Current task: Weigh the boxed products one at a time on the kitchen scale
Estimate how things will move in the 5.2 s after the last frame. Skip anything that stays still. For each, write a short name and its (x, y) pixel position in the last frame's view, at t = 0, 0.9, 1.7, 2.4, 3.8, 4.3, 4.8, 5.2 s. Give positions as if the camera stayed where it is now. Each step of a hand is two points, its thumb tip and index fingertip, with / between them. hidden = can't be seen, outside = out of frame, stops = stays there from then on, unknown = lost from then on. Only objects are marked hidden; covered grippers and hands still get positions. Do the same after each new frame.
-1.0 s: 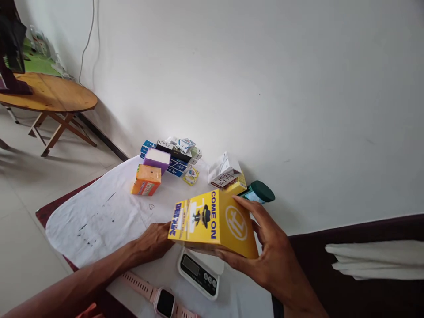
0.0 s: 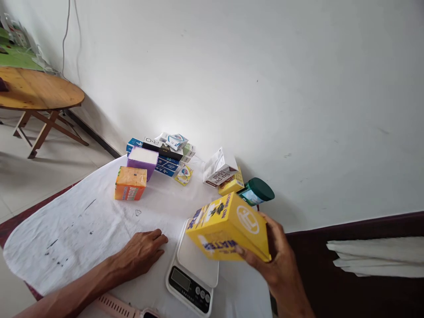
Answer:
yellow WATER box: (229, 228) (219, 186) stops
orange pack: (131, 184) (131, 184) (127, 190) (212, 254) (236, 205) stops
purple tissue pack: (142, 162) (142, 162) (142, 162) (142, 162) (142, 162) (142, 162) (139, 165) (145, 174)
right hand: (237, 241)/(255, 212) (216, 190)/(250, 174) (126, 199)/(135, 181) (209, 269)/(226, 247) (232, 208)/(244, 212) (210, 198)/(221, 192) (139, 174)/(149, 151) (146, 180)/(160, 166)

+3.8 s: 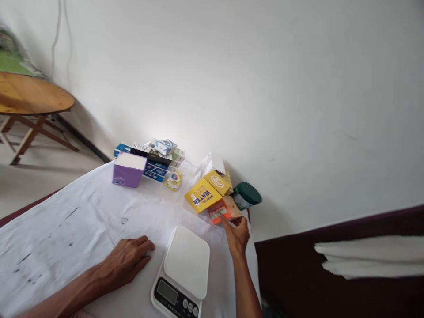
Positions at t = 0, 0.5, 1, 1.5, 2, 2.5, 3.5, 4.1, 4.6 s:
purple tissue pack: (129, 170) (129, 170) (126, 171) (131, 179) (201, 261) (206, 260) (248, 224) stops
left hand: (148, 253)/(154, 254) (146, 263)/(151, 259) (145, 263)/(149, 260) (145, 257)/(149, 257) (145, 255)/(151, 253) (148, 253)/(153, 251) (147, 255)/(153, 253) (146, 259)/(149, 258) (146, 260)/(149, 260)
right hand: (220, 213)/(232, 217) (195, 203)/(207, 196) (125, 180)/(136, 156) (131, 186)/(146, 171) (201, 271)/(223, 250) (201, 279)/(212, 258) (243, 238)/(257, 237) (154, 147)/(171, 140) (158, 149)/(172, 140)

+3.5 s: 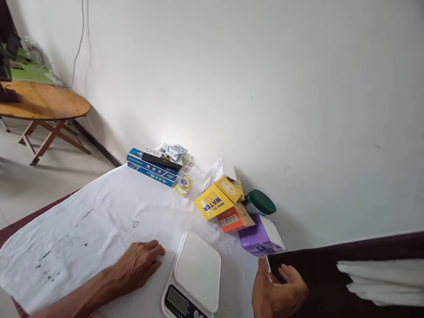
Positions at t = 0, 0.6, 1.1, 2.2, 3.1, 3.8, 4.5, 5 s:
white and blue soap box: (176, 152) (175, 150) (179, 149) (203, 266) (252, 258) (248, 258) stops
yellow and white soap box: (183, 185) (183, 185) (183, 185) (183, 185) (183, 185) (183, 185) (181, 192) (197, 254)
right hand: (258, 249)/(273, 249) (165, 151)/(181, 144) (169, 153)/(183, 145) (210, 295)/(239, 249) (241, 256)/(267, 264) (184, 204)/(190, 193) (173, 195)/(183, 185) (188, 269)/(199, 234)

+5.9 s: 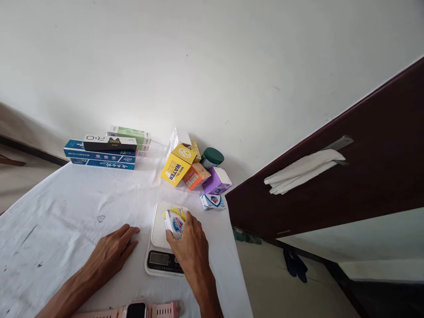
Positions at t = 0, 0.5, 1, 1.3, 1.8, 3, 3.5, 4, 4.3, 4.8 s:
yellow and white soap box: (176, 222) (214, 197) stops
black and white R&O box: (110, 143) (110, 143) (110, 143) (110, 143) (110, 146) (174, 228) (189, 199) (217, 237) (217, 243) (217, 243)
white kitchen scale: (168, 239) (168, 239) (168, 239) (168, 239) (168, 239) (168, 239) (168, 239) (168, 239) (168, 239) (156, 240)
left hand: (135, 239)/(139, 233) (135, 238)/(140, 234) (135, 241)/(141, 236) (135, 244)/(139, 241) (133, 248)/(138, 245) (134, 237)/(139, 234) (134, 237)/(140, 233) (134, 237)/(139, 232) (137, 239)/(142, 227) (130, 241)/(134, 224)
right hand: (172, 230)/(183, 211) (219, 205)/(213, 189) (192, 201)/(188, 192) (130, 179)/(125, 163) (111, 154)/(110, 148) (182, 240)/(182, 218) (193, 209)/(192, 195) (217, 247)/(221, 241) (212, 235)/(212, 227) (179, 231)/(175, 225)

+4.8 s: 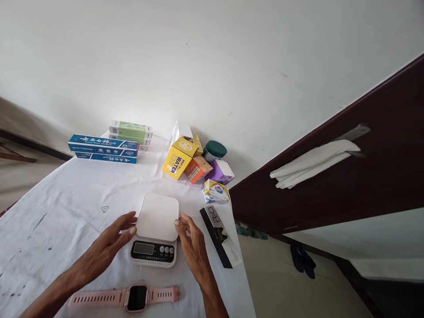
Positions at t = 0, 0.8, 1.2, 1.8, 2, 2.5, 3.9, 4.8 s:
white kitchen scale: (156, 230) (148, 233) stops
blue toothpaste box: (103, 145) (97, 148) (102, 150) (151, 221) (147, 220) (179, 226) (211, 231) (211, 231)
blue toothpaste box: (105, 157) (105, 157) (105, 157) (105, 157) (105, 157) (105, 157) (98, 156) (143, 222)
left hand: (131, 229)/(135, 214) (126, 203)/(123, 209) (125, 204)/(123, 208) (118, 190)/(121, 195) (120, 191)/(121, 195) (122, 192)/(122, 196) (121, 200)/(124, 204) (122, 198)/(126, 201)
right hand: (178, 221)/(175, 216) (103, 156)/(106, 143) (108, 161)/(111, 149) (153, 234)/(157, 217) (147, 241)/(159, 205) (185, 241)/(191, 219) (102, 158)/(105, 151) (159, 229)/(159, 214)

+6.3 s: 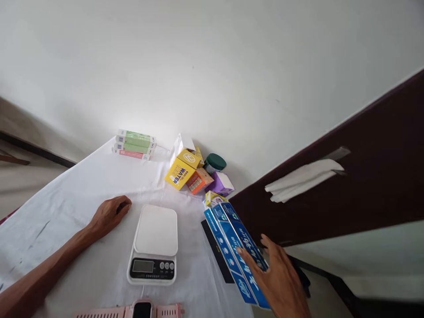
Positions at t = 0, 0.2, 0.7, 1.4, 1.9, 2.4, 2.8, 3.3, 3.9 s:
light green and white box: (136, 138) (136, 138) (134, 139) (147, 171) (155, 238) (160, 237) (203, 250) (195, 243) hidden
right hand: (245, 243)/(262, 232) (212, 223)/(222, 206) (137, 151)/(136, 137) (149, 178)/(153, 167) (161, 252)/(163, 228) (167, 253)/(170, 230) (200, 259)/(214, 248) (160, 209)/(161, 194) (132, 148)/(135, 143)

